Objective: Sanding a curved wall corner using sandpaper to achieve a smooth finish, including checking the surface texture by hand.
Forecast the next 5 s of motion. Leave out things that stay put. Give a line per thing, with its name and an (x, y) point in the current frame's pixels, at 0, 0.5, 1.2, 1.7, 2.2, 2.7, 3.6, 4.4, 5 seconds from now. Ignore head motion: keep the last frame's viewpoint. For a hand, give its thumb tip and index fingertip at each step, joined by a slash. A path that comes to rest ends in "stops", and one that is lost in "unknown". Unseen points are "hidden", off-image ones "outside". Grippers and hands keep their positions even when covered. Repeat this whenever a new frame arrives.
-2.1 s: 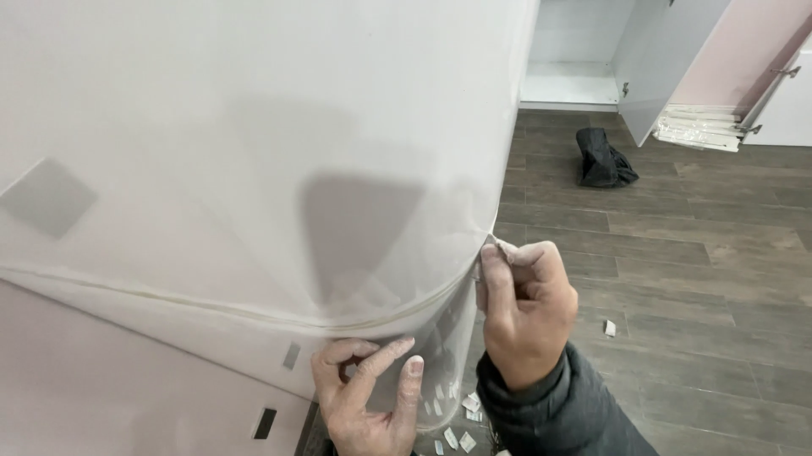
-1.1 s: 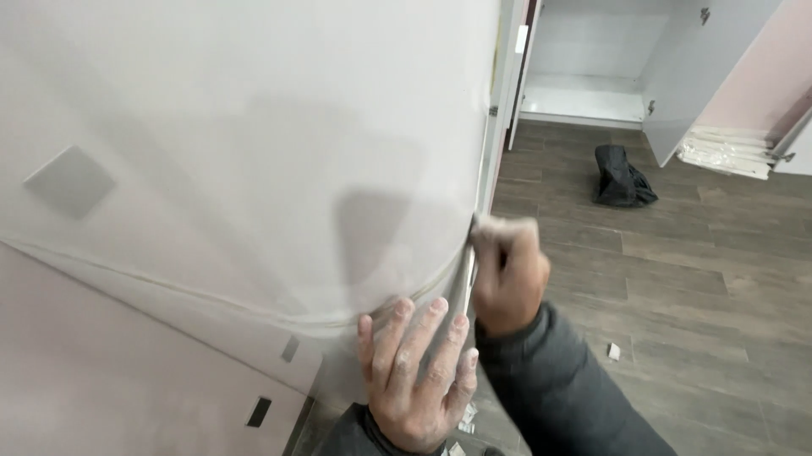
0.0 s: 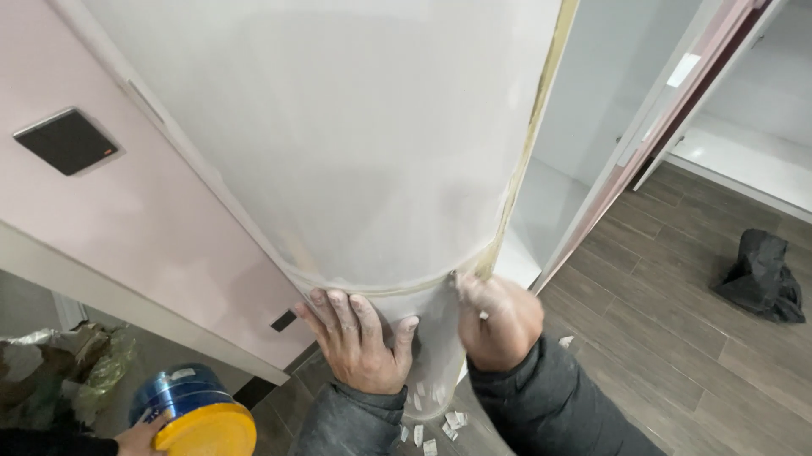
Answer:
small worn folded sandpaper: (455, 280) (470, 276) (465, 298) (437, 307) (426, 317) (437, 307) (495, 260) (456, 269) (488, 282)
left hand: (415, 320)/(355, 297) (411, 335)/(364, 301) (303, 342)/(308, 273) (280, 338)/(304, 283) (270, 341)/(303, 289) (268, 344)/(300, 287) (354, 381)/(346, 326) (375, 400)/(346, 350) (439, 386)/(416, 341)
right hand: (473, 275)/(472, 279) (487, 279)/(482, 282) (469, 296)/(472, 312) (442, 306)/(450, 316) (440, 314)/(435, 337) (447, 302)/(444, 333) (475, 270)/(480, 291) (452, 273)/(464, 282) (486, 287)/(496, 284)

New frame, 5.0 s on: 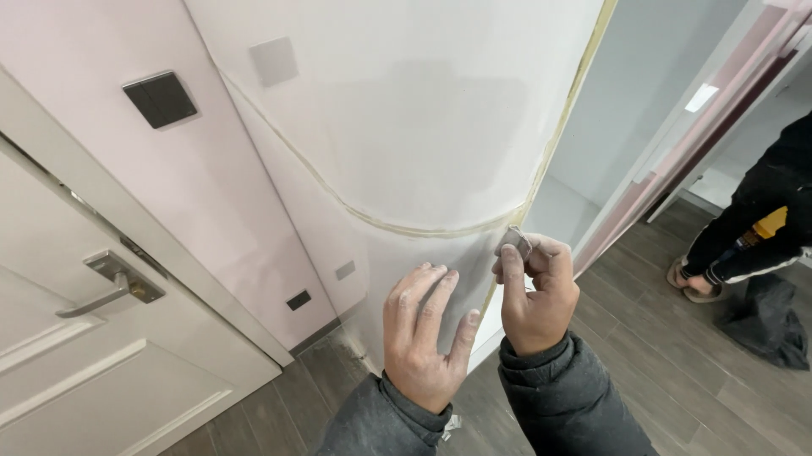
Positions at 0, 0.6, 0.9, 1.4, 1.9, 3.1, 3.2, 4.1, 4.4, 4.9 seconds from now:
small worn folded sandpaper: (514, 243) (488, 239) (361, 252) (359, 255) (360, 262) (318, 178) (349, 213) (369, 215) (365, 218) (385, 228)
white panelled door: (95, 348) (117, 330) (97, 333) (56, 341) stops
left hand: (470, 310)/(453, 275) (27, 231)/(33, 249) unknown
right hand: (511, 248)/(520, 245) (475, 247)/(483, 268) (362, 253)/(369, 266) (354, 262)/(353, 271) (359, 273)/(357, 278) (384, 277)/(379, 286) (400, 282)/(394, 290) (528, 247)/(523, 258) (528, 252)/(524, 263) (526, 244)/(522, 254)

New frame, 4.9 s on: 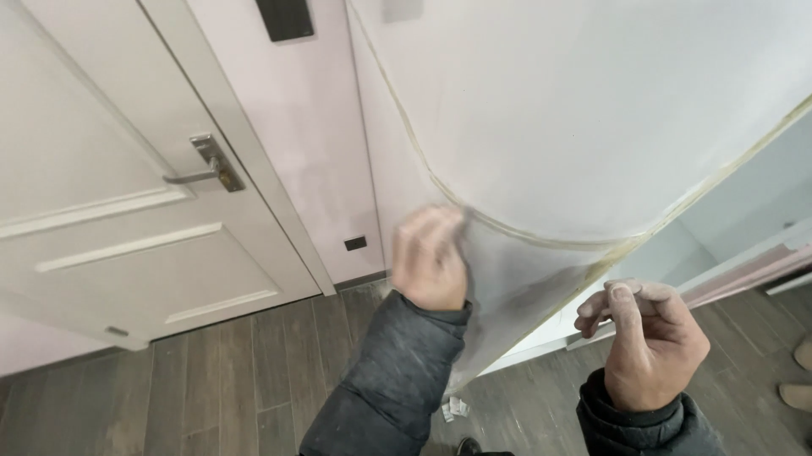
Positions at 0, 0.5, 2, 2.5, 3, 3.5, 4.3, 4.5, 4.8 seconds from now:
small worn folded sandpaper: (462, 215) (459, 225) (547, 244) (563, 237) (544, 241) (525, 237) (484, 230) (519, 253) (490, 236)
left hand: (453, 224)/(456, 223) (455, 244)/(466, 226) (560, 241)/(566, 259) (564, 238)/(585, 242) (551, 241)/(562, 257) (528, 248)/(546, 242) (519, 247)/(522, 252) (539, 265)/(541, 268) (524, 252)/(523, 262)
right hand: (622, 287)/(612, 296) (628, 271)/(618, 280) (631, 271)/(624, 281) (651, 280)/(642, 291) (656, 287)/(648, 301) (638, 283)/(629, 293) (629, 275)/(621, 283) (621, 281)/(611, 289) (630, 285)/(619, 294)

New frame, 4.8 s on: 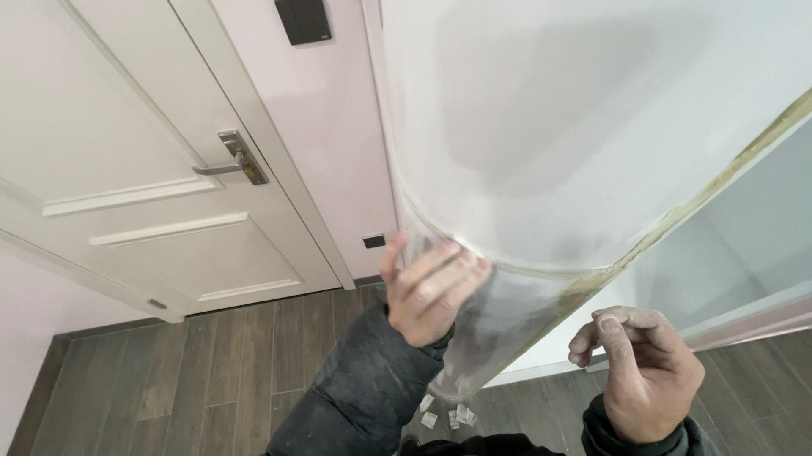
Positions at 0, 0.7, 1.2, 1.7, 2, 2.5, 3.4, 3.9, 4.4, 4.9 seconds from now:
small worn folded sandpaper: (467, 248) (517, 280) (502, 269) (471, 250) (366, 361) hidden hidden hidden hidden hidden
left hand: (504, 267)/(494, 278) (510, 278)/(522, 287) (506, 271)/(508, 282) (463, 261)/(483, 264) (360, 358)/(353, 343) outside (535, 374)/(528, 364) (527, 441)/(532, 455) (556, 435)/(542, 423) outside
right hand: (607, 314)/(597, 321) (612, 302)/(601, 311) (646, 302)/(633, 308) (720, 322)/(712, 330) (680, 366)/(670, 379) (638, 349)/(629, 361) (602, 348)/(588, 362) (595, 392)/(578, 388) (564, 368)/(554, 377) (558, 300)/(570, 293)

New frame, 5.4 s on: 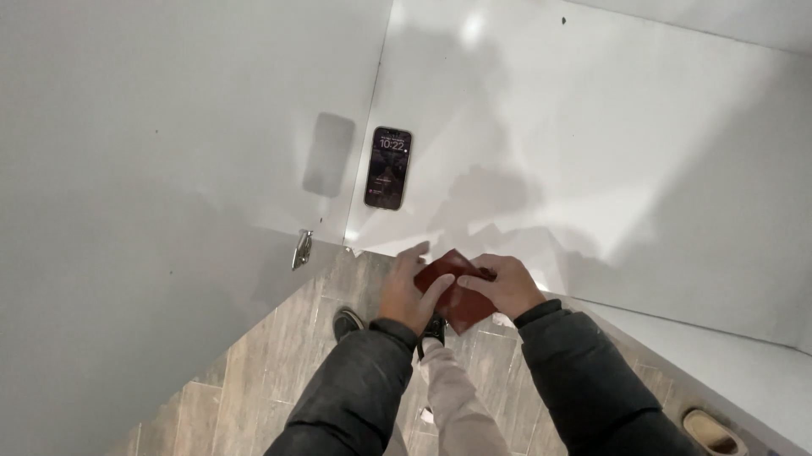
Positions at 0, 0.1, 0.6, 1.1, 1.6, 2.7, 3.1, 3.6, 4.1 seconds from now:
red-brown sandpaper sheet: (457, 291) (462, 303) (454, 323) (446, 339) (440, 355) (417, 333) (364, 399) outside hidden
left hand: (445, 276)/(424, 250) (450, 278)/(439, 260) (445, 293)/(443, 288) (443, 307)/(440, 309) (446, 318)/(445, 323) (407, 297)/(405, 295) (361, 349)/(351, 323) outside unknown
right hand: (457, 275)/(463, 265) (455, 285)/(460, 275) (454, 296)/(456, 295) (447, 313)/(453, 316) (447, 331)/(457, 332) (521, 326)/(518, 330) (413, 321)/(410, 280) outside unknown

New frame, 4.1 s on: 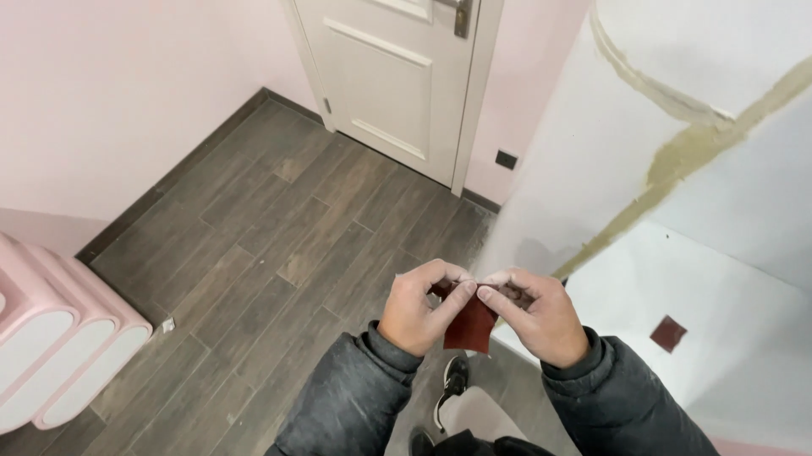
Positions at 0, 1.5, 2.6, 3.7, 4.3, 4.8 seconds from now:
red-brown sandpaper sheet: (468, 318) (504, 208) (544, 223) (578, 230) (659, 249) (669, 258)
left hand: (471, 281)/(471, 281) (527, 177)/(533, 171) (580, 179)/(584, 192) (582, 199)/(598, 196) (561, 205)/(570, 212) (558, 182)/(577, 174)
right hand: (476, 287)/(474, 286) (534, 223)/(539, 219) (649, 280)/(571, 228) (598, 234)/(582, 237) (664, 232)/(653, 251) (668, 232)/(658, 249)

